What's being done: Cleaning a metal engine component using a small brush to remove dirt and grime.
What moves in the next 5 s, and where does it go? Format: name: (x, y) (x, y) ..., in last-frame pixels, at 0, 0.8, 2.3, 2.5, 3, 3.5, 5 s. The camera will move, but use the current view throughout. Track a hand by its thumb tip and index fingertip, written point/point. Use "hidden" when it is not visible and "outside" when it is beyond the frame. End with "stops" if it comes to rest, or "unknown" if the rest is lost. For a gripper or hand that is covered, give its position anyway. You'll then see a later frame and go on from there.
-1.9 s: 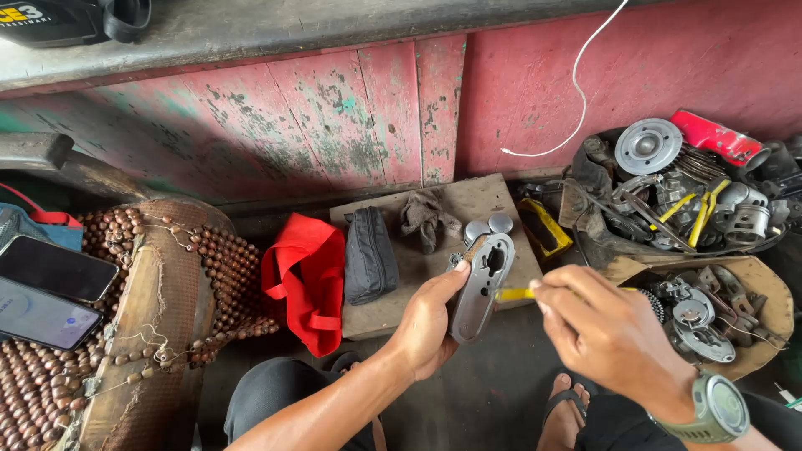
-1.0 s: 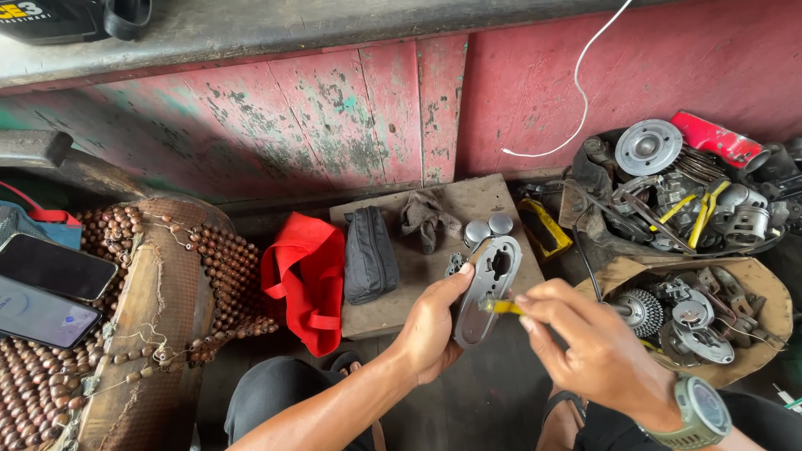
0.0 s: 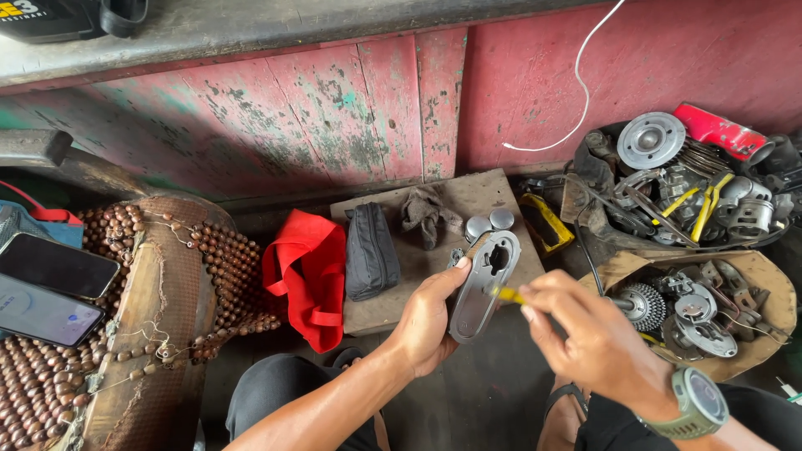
small yellow-handled brush: (558, 312) (550, 323) (551, 306) (539, 326) (553, 309) (553, 310) (545, 325)
right hand: (529, 314)/(529, 305) (523, 323)/(519, 318) (537, 307)/(546, 304) (523, 330)/(528, 326) (540, 305)/(546, 302) (538, 309)/(544, 306) (521, 332)/(528, 327)

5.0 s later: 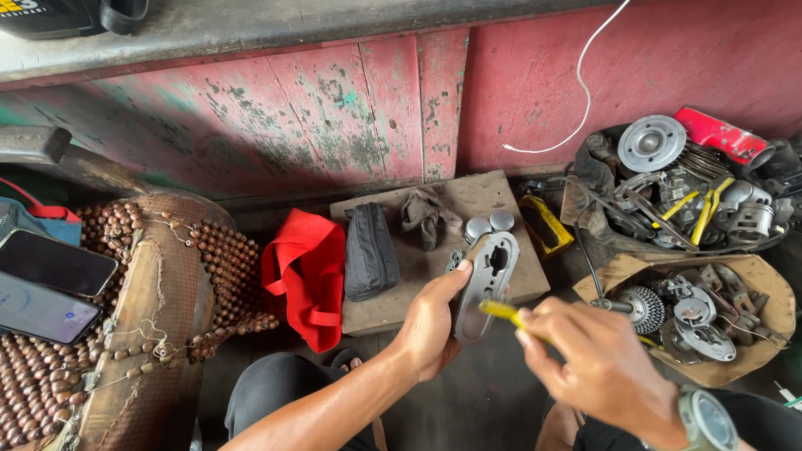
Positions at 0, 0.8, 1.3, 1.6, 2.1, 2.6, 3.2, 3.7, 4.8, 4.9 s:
oval silver metal engine component: (485, 286) (488, 292) (492, 296) (493, 297) (496, 301) (490, 295) (493, 299) stops
small yellow-handled brush: (545, 328) (557, 312) (561, 305) (558, 312) (557, 320) (548, 325) (563, 303) (546, 311) (563, 293) (548, 311)
left hand: (466, 262)/(507, 286) (468, 265)/(503, 280) (472, 266)/(510, 294) (474, 266)/(509, 294) (478, 272)/(506, 299) (469, 266)/(508, 285) (468, 278)/(498, 295) (478, 275)/(507, 292) stops
right hand: (521, 335)/(528, 330) (540, 307)/(545, 305) (548, 300)/(548, 296) (541, 311)/(547, 315) (536, 319)/(539, 318) (521, 331)/(523, 325) (537, 307)/(536, 305) (519, 327)/(514, 323) (536, 310)/(532, 311) (525, 324)/(517, 318)

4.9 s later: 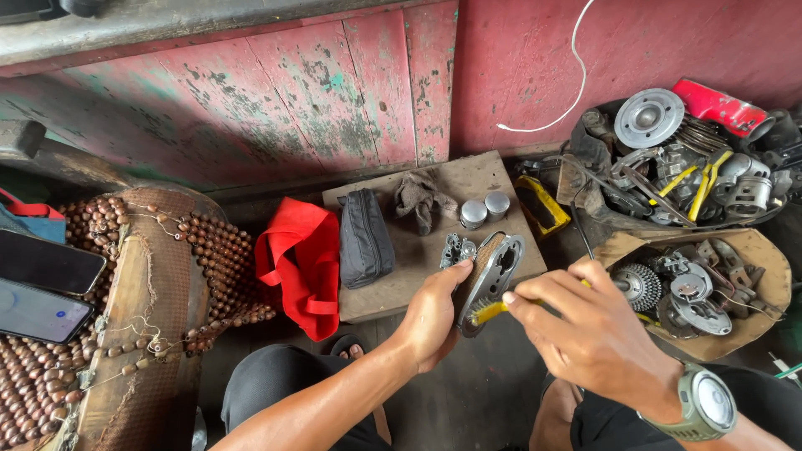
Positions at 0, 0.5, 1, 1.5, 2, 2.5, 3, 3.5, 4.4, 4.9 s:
small yellow-handled brush: (544, 296) (563, 273) (572, 269) (562, 284) (548, 296) (554, 288) (562, 275) (578, 262) (571, 275) (555, 290)
left hand: (469, 261)/(501, 278) (467, 263)/(499, 276) (469, 264)/(502, 265) (469, 264)/(497, 254) (470, 262)/(507, 261) (467, 263)/(502, 255) (471, 264)/(503, 257) (471, 264)/(500, 253) (470, 263)/(498, 250) (470, 263)/(499, 246)
right hand: (520, 309)/(511, 303) (534, 286)/(530, 283) (541, 278)/(538, 280) (533, 300)/(526, 295) (525, 313)/(516, 308) (527, 305)/(519, 298) (541, 287)/(531, 282) (552, 274)/(541, 269) (541, 287)/(533, 282) (529, 305)/(518, 297)

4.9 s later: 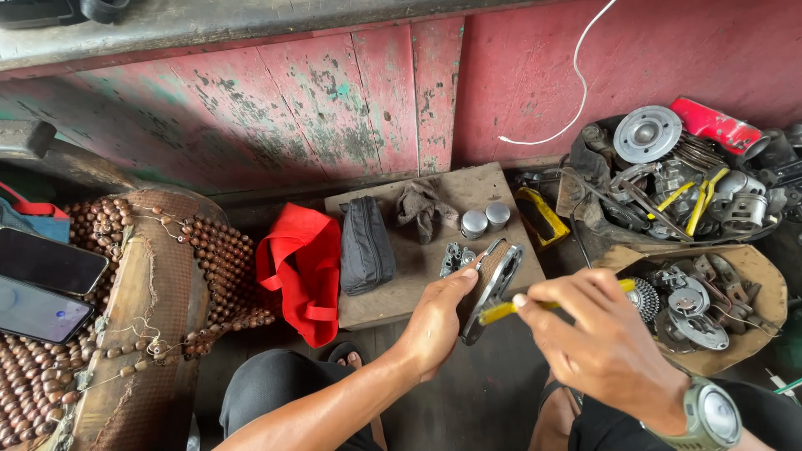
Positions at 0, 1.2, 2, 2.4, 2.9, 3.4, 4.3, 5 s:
oval silver metal engine component: (486, 291) (486, 286) (487, 287) (487, 286) (487, 287) (488, 287) (490, 287) (500, 280)
small yellow-handled brush: (556, 299) (552, 307) (543, 312) (544, 311) (560, 290) (564, 286) (567, 291) (581, 284)
left hand: (473, 271)/(501, 255) (470, 268)/(491, 246) (472, 268)/(494, 248) (471, 266)/(498, 247) (470, 269)/(493, 248) (472, 269)/(492, 246) (478, 272)/(499, 242) (488, 277)/(497, 235)
right hand: (531, 314)/(520, 305) (525, 319)/(521, 314) (519, 327)/(513, 320) (520, 325)/(518, 323) (535, 299)/(530, 291) (543, 293)/(535, 288) (544, 298)/(537, 293) (559, 291)/(556, 287)

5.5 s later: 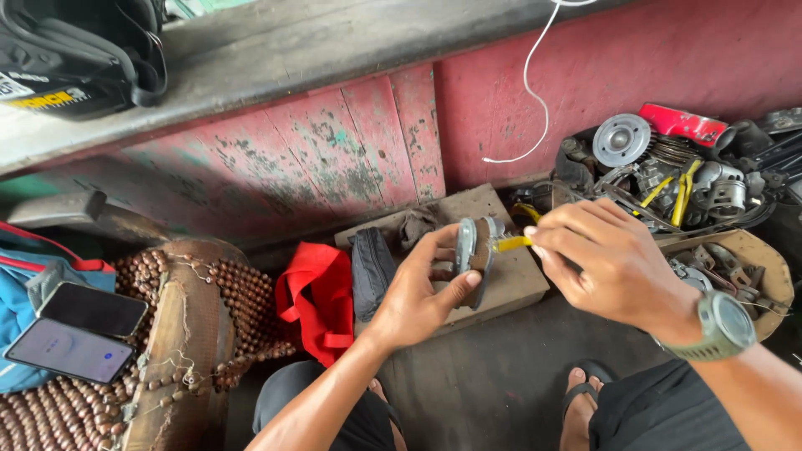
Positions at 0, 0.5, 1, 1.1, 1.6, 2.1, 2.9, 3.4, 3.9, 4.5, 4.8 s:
oval silver metal engine component: (477, 257) (474, 254) (470, 285) (467, 289) (478, 297) stops
small yellow-handled brush: (560, 234) (552, 246) (546, 236) (540, 248) (535, 248) (534, 250) (527, 264) (532, 255) (537, 256) (531, 260) (528, 265)
left hand: (476, 275)/(464, 230) (472, 277)/(453, 232) (463, 248)/(492, 281) (461, 251)/(487, 284) (468, 264)/(493, 288) (466, 263)/(494, 284) (462, 256)/(490, 291) (463, 256)/(493, 289) (463, 259)/(498, 290) (464, 259)/(496, 294) (465, 261)/(496, 297)
right hand: (541, 239)/(536, 244) (532, 252)/(528, 260) (525, 252)/(517, 257) (519, 266)/(507, 269) (525, 263)/(502, 268) (535, 271)/(501, 276) (531, 287)/(500, 286) (534, 280)/(504, 277) (543, 273)/(512, 276) (530, 280)/(507, 280) (538, 283)/(504, 288)

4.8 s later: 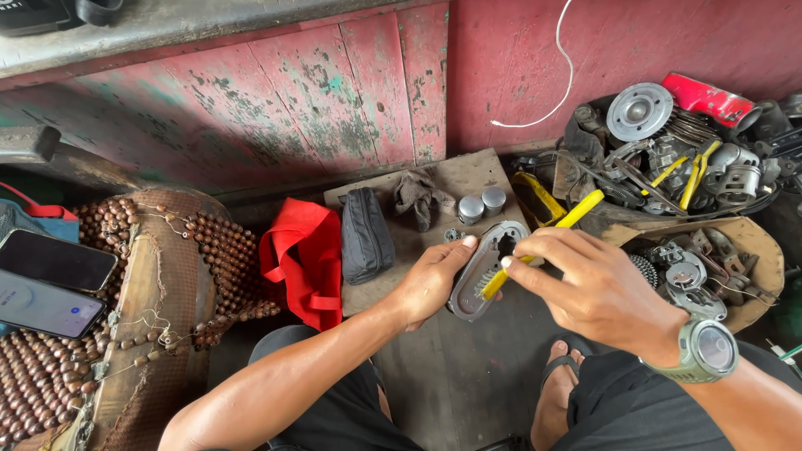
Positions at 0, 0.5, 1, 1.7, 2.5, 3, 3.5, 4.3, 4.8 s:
small yellow-handled brush: (541, 244) (544, 241) (546, 243) (544, 247) (547, 240) (558, 229) (549, 241) (551, 241) (534, 257)
left hand: (472, 237)/(501, 276) (474, 238)/(503, 276) (473, 239)/(501, 272) (477, 240)/(502, 276) (479, 243)/(510, 276) (475, 242)/(510, 266) (473, 237)/(499, 267) (471, 234)/(495, 258) (470, 234)/(493, 256)
right hand: (550, 264)/(513, 267) (532, 260)/(517, 262) (538, 268)/(515, 266) (541, 274)/(512, 269) (529, 267)/(517, 263) (541, 252)/(527, 252) (526, 271)/(515, 265) (531, 270)/(516, 262) (528, 286)/(503, 280)

